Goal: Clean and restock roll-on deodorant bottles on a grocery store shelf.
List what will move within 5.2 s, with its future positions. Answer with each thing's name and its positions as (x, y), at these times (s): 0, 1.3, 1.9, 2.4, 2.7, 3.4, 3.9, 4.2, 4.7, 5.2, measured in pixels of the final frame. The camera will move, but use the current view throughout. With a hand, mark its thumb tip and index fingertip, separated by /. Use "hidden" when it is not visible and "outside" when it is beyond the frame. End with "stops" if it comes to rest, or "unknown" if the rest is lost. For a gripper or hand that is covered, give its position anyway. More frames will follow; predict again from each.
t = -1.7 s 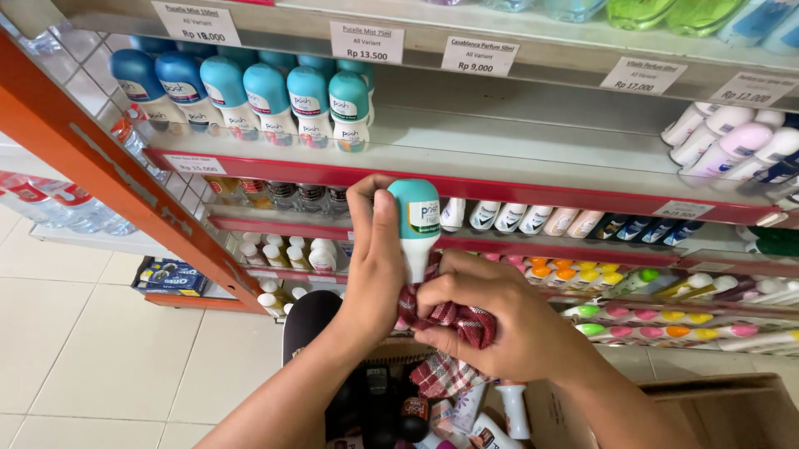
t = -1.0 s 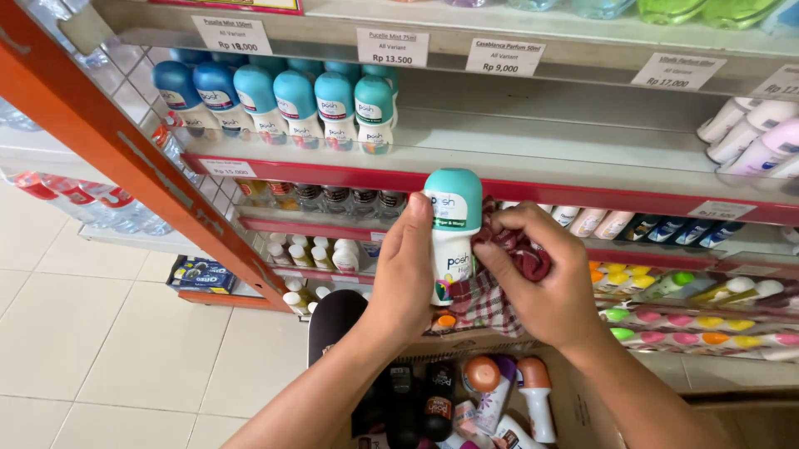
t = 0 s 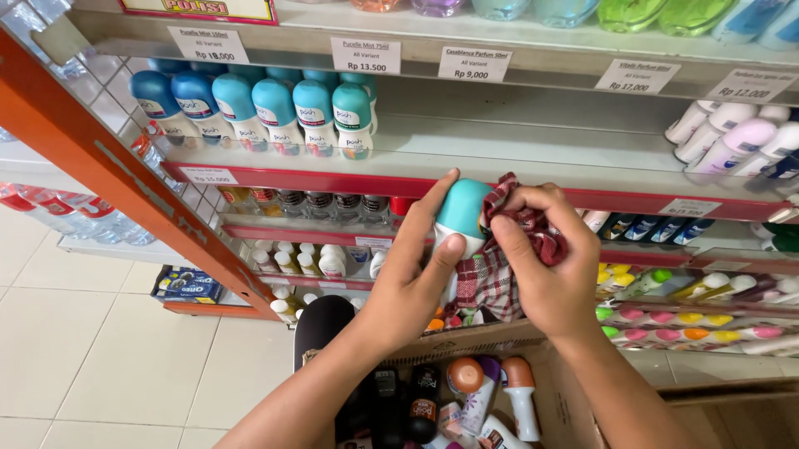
teal-capped white roll-on deodorant: (458, 227) (444, 225) (439, 225) (438, 239) (419, 226) (436, 234) (436, 225) (441, 229) (445, 224) (443, 218)
red plaid cloth: (506, 256) (484, 265) (487, 275) (491, 302) (480, 333) (483, 299) (472, 310) (491, 285) (483, 291) (478, 295)
left hand: (448, 231)/(446, 174) (447, 269)/(421, 171) (435, 239)/(417, 160) (411, 212)/(424, 189) (408, 213)/(405, 179) (423, 216)/(420, 160) (446, 231)/(428, 171) (426, 215)/(431, 165) (430, 219)/(448, 175) (427, 223)/(421, 162)
right hand: (494, 224)/(502, 210) (456, 264)/(449, 226) (462, 275)/(451, 238) (459, 305)/(440, 276) (448, 327)/(428, 308) (454, 277)/(443, 263) (443, 287)/(435, 278) (471, 253)/(462, 244) (465, 263)/(459, 249) (456, 274)/(455, 262)

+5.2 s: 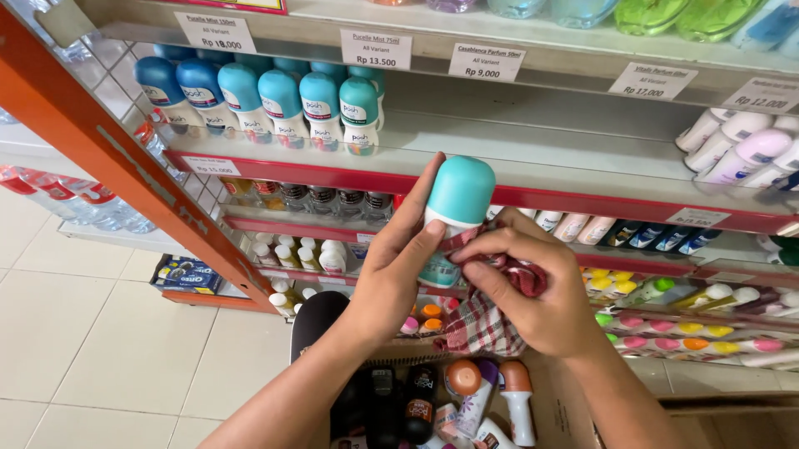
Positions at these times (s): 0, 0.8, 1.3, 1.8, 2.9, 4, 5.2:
teal-capped white roll-on deodorant: (453, 220) (449, 227) (452, 229) (434, 232) (435, 244) (455, 262) (446, 256)
red plaid cloth: (487, 299) (490, 292) (488, 303) (481, 330) (484, 312) (508, 271) (479, 274)
left hand: (437, 224)/(433, 160) (431, 221)/(444, 166) (424, 212)/(447, 160) (444, 233)/(411, 152) (437, 221)/(447, 166) (478, 289)/(450, 182) (432, 211)/(469, 232)
right hand: (465, 277)/(464, 264) (482, 261)/(480, 252) (478, 274)/(472, 265) (458, 312)/(450, 302) (467, 283)/(465, 272) (491, 268)/(486, 232) (458, 260)/(467, 192)

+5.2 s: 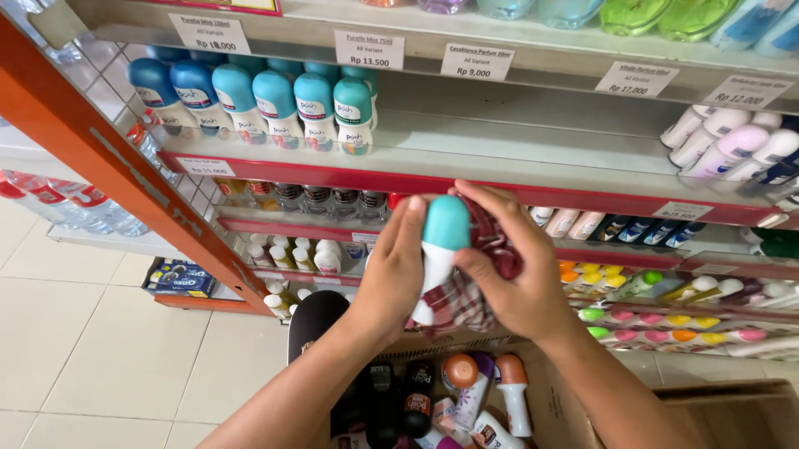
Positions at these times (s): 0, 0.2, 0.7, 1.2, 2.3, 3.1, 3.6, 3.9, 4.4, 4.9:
teal-capped white roll-on deodorant: (439, 252) (409, 241) (400, 230) (416, 220) (394, 121) (380, 105) (370, 125) stops
red plaid cloth: (472, 268) (436, 308) (516, 233) (595, 151) (559, 152) stops
left hand: (425, 207)/(462, 227) (375, 199)/(414, 196) (400, 204)/(406, 200) (405, 214)/(428, 184) (374, 175)/(377, 130) (386, 198)/(386, 151) (394, 227)/(387, 176) (398, 235)/(387, 180) (394, 232)/(373, 178) (379, 208)/(363, 155)
right hand: (451, 254)/(459, 187) (406, 320)/(409, 218) (507, 195)/(506, 176) (625, 112)/(654, 106) (390, 126)/(413, 96) (381, 132)/(403, 101) (379, 147)/(387, 136) (380, 150)/(391, 132) (381, 149)/(389, 131) (391, 144)/(397, 135)

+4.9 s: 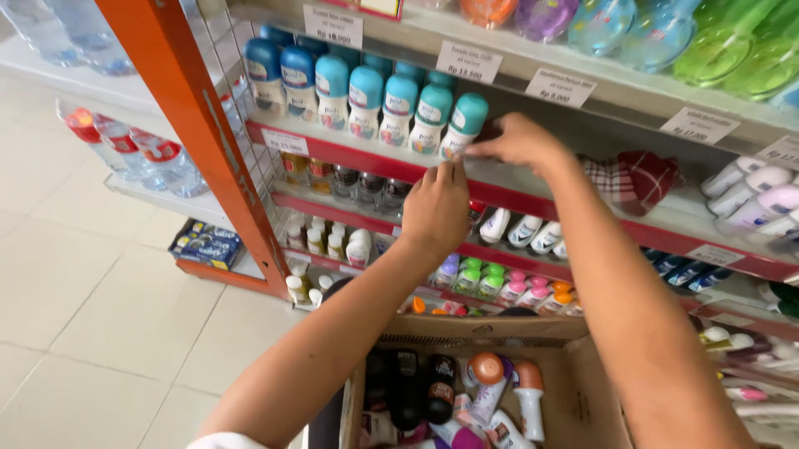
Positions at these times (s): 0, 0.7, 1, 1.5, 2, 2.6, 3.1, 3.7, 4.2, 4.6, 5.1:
red plaid cloth: (633, 180) (633, 180) (633, 180) (633, 180) (633, 180) (604, 170) (572, 283) (597, 252) (572, 240) (599, 244) (604, 235)
orange-capped white roll-on deodorant: (483, 369) (483, 369) (503, 363) (539, 351) (582, 338) (590, 310) (552, 270) (521, 246) (509, 246) (522, 273) (521, 281)
left hand: (456, 204)/(452, 154) (504, 426)/(482, 423) (500, 434)/(485, 434) (491, 423)/(482, 429) (586, 384)/(557, 325) (611, 334)/(585, 285) (575, 284)/(558, 230) (542, 241)/(553, 217) (513, 221)/(530, 218) (543, 265)/(554, 245) (530, 242)/(545, 259)
right hand: (472, 150)/(475, 144) (522, 392)/(505, 370) (498, 391)/(496, 392) (504, 404)/(500, 393) (640, 372)/(586, 312) (605, 187)/(615, 154) (554, 293)/(581, 215) (687, 281)/(658, 237) (560, 269)/(592, 180) (565, 257)/(612, 204) (627, 216)/(631, 178)

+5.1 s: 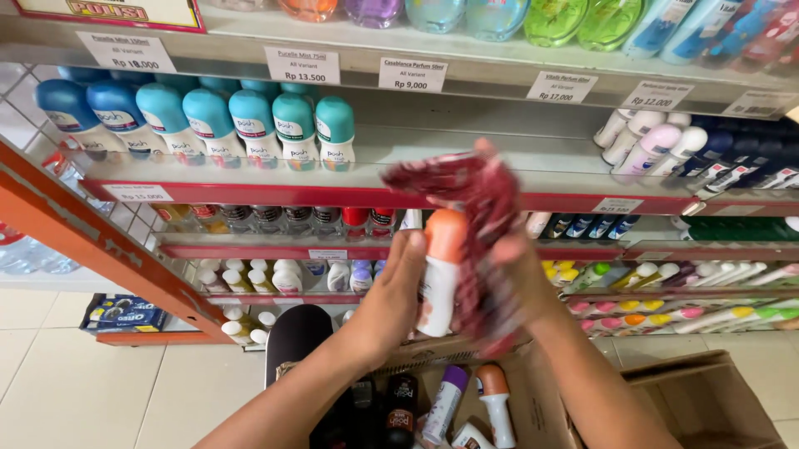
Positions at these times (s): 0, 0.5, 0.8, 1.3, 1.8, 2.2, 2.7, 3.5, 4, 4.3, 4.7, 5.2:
red plaid cloth: (474, 231) (492, 219) (468, 209) (464, 201) (428, 232) (476, 187) (389, 256) (395, 273) (459, 234) (506, 190) (398, 285) (417, 267)
orange-capped white roll-on deodorant: (441, 271) (446, 300) (430, 263) (430, 284) (412, 270) (439, 285) (367, 219) (353, 220) (441, 237) (452, 271) (388, 232) (395, 226)
left hand: (421, 243)/(446, 253) (478, 298)/(464, 250) (445, 260)/(434, 244) (425, 250)/(435, 259) (396, 241)/(405, 220) (446, 271)/(441, 253) (322, 217)/(386, 226) (339, 200)/(356, 181) (442, 258)/(447, 212) (449, 254)/(468, 262) (346, 209)/(380, 195) (361, 204)/(378, 175)
right hand: (489, 208)/(495, 161) (484, 204)/(479, 189) (473, 233)/(444, 201) (452, 225)/(453, 193) (417, 282)/(413, 231) (473, 222)/(473, 203) (390, 309)/(399, 237) (410, 285)/(415, 233) (446, 266)/(454, 214) (500, 193)/(493, 177) (401, 293)/(411, 223) (401, 292)/(429, 190)

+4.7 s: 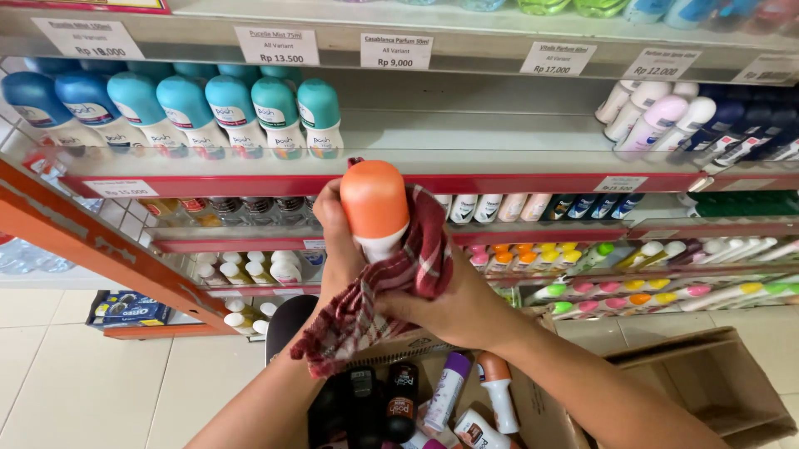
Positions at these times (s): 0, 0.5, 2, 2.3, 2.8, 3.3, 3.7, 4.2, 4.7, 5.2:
red plaid cloth: (385, 281) (405, 261) (436, 260) (417, 287) (404, 276) (407, 264) (461, 235) (422, 254) (423, 275) (465, 216)
orange-capped white roll-on deodorant: (378, 224) (382, 219) (437, 223) (411, 236) (355, 219) (385, 213) (428, 227) (398, 216) (364, 213) (432, 248)
left hand: (332, 201)/(370, 186) (345, 197)/(363, 165) (408, 237)/(401, 195) (363, 207)/(390, 206) (317, 193)/(337, 159) (354, 203)/(389, 185) (394, 223)/(452, 259) (374, 209)/(393, 185) (325, 202)/(360, 180) (412, 224)/(428, 230)
right hand: (391, 288)/(401, 214) (392, 287)/(418, 179) (430, 285)/(425, 236) (409, 306)/(420, 207) (402, 298)/(403, 209) (387, 313)/(425, 188) (437, 261)/(468, 191) (398, 310)/(430, 171) (419, 289)/(410, 222) (447, 252)/(449, 215)

